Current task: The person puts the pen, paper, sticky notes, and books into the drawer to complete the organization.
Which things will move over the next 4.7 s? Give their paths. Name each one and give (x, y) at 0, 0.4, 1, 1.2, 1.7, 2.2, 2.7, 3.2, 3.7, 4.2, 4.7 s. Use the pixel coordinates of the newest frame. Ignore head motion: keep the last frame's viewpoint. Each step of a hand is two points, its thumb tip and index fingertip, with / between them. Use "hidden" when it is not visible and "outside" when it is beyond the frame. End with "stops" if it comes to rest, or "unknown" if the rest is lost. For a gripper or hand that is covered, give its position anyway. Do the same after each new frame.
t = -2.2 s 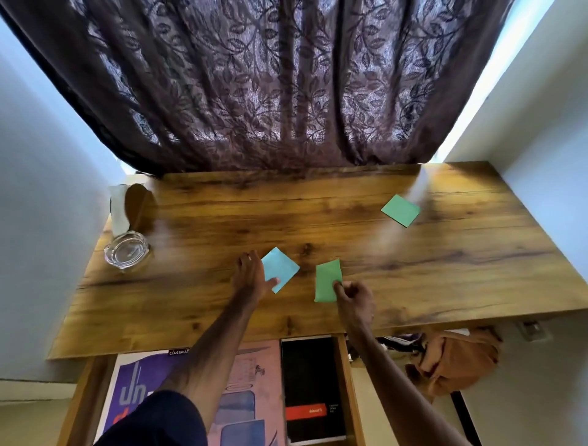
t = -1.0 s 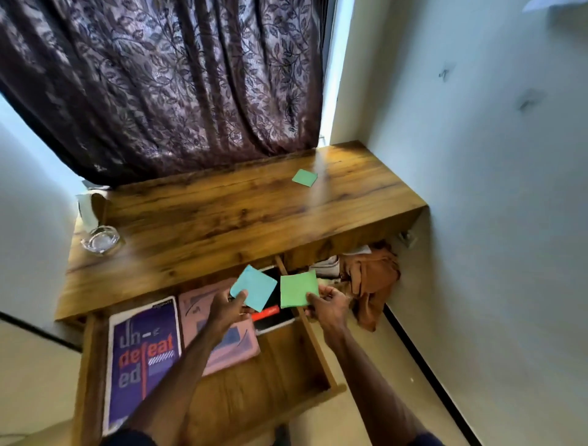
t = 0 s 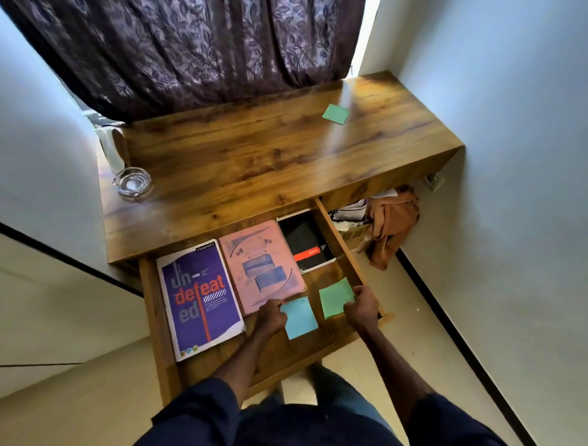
left hand: (288, 309)/(283, 301) (288, 311)/(281, 306) (303, 317)/(304, 298) (300, 325)/(301, 303) (303, 327)/(305, 303) (323, 310)/(319, 303) (382, 273)/(381, 275) (438, 244)/(432, 245) (418, 178)/(410, 170) (371, 146)/(350, 133) (342, 140)/(326, 123)
right hand: (346, 301)/(354, 291) (344, 295)/(346, 289) (321, 311)/(325, 295) (324, 313)/(326, 297) (329, 317)/(330, 301) (345, 302)/(344, 295) (409, 278)/(401, 276) (474, 247)/(462, 247) (451, 181)/(443, 182) (390, 136)/(383, 129) (347, 105)/(353, 98)

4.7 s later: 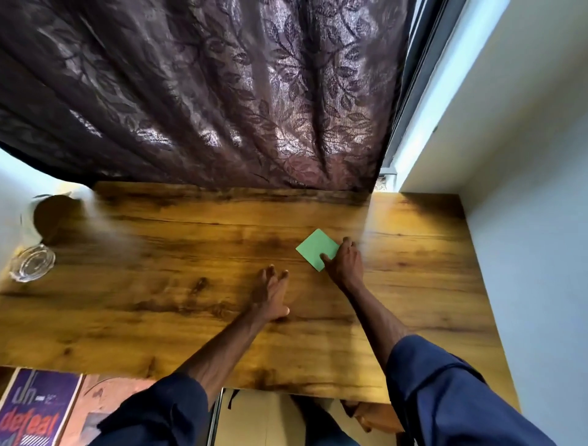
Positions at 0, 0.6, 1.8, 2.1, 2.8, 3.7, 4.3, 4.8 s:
green sticky note pad: (318, 249) (313, 259) outside outside outside outside outside outside
left hand: (288, 309)/(284, 268) (291, 306)/(285, 279) outside outside outside outside outside outside
right hand: (324, 255)/(346, 243) (322, 262)/(338, 252) outside outside outside outside outside outside

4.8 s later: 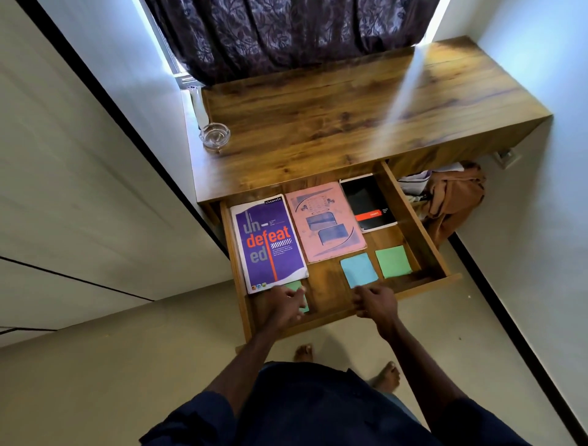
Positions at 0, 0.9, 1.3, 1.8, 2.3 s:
green sticky note pad: (296, 294) (283, 273) (283, 273) hidden hidden
wooden desk drawer: (329, 265) (324, 242) (313, 216) (306, 194) (307, 187)
left hand: (304, 285)/(301, 299) (321, 258)/(328, 282) (298, 206)/(312, 237) (282, 161)/(294, 194) (315, 157)/(314, 168)
right hand: (359, 289)/(355, 297) (365, 248)/(356, 254) (353, 198)/(338, 210) (337, 149)/(331, 177) (329, 147)/(326, 165)

